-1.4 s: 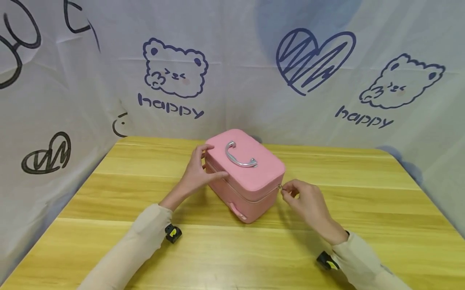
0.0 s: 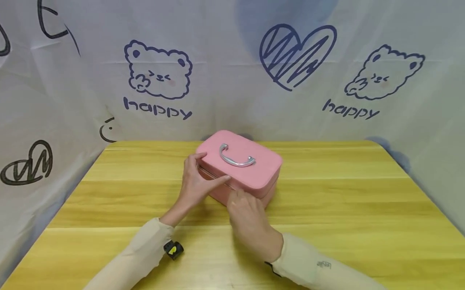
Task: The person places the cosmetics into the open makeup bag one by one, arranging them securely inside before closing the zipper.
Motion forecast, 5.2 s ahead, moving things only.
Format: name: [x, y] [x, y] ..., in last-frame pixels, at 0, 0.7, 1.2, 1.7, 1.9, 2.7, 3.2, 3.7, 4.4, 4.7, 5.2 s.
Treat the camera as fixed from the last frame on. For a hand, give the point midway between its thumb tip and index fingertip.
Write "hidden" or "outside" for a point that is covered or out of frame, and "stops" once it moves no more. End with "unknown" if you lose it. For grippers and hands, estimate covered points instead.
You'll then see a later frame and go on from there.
pink makeup case with silver handle: [239, 171] [236, 171] [243, 176] [242, 176] [244, 175] [247, 172] stops
left hand: [217, 163] [207, 157] [195, 161] [209, 176] [214, 176] [222, 177] [223, 177] [224, 177] [219, 174] [216, 164] [227, 167]
right hand: [236, 200] [258, 163] [270, 149] unknown

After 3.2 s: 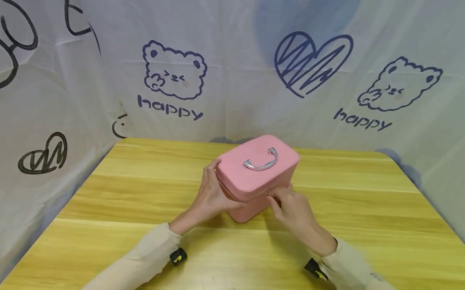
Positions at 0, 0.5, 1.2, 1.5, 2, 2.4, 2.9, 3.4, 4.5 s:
left hand: [232, 179] [233, 179] [228, 176] [226, 166] [236, 170] [239, 174] [239, 172] [246, 177] [236, 168]
right hand: [265, 196] [241, 208] [274, 157] [273, 156] [282, 192] [286, 200] [284, 203] [263, 210] [271, 201]

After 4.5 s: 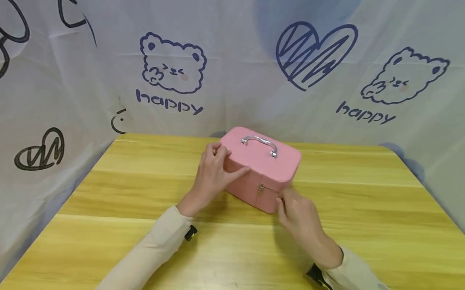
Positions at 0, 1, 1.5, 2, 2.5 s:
pink makeup case with silver handle: [259, 167] [257, 168] [256, 176] [258, 178] [265, 181]
left hand: [237, 163] [231, 167] [237, 153] unknown
right hand: [272, 196] [286, 148] [270, 191] [289, 153] [296, 170]

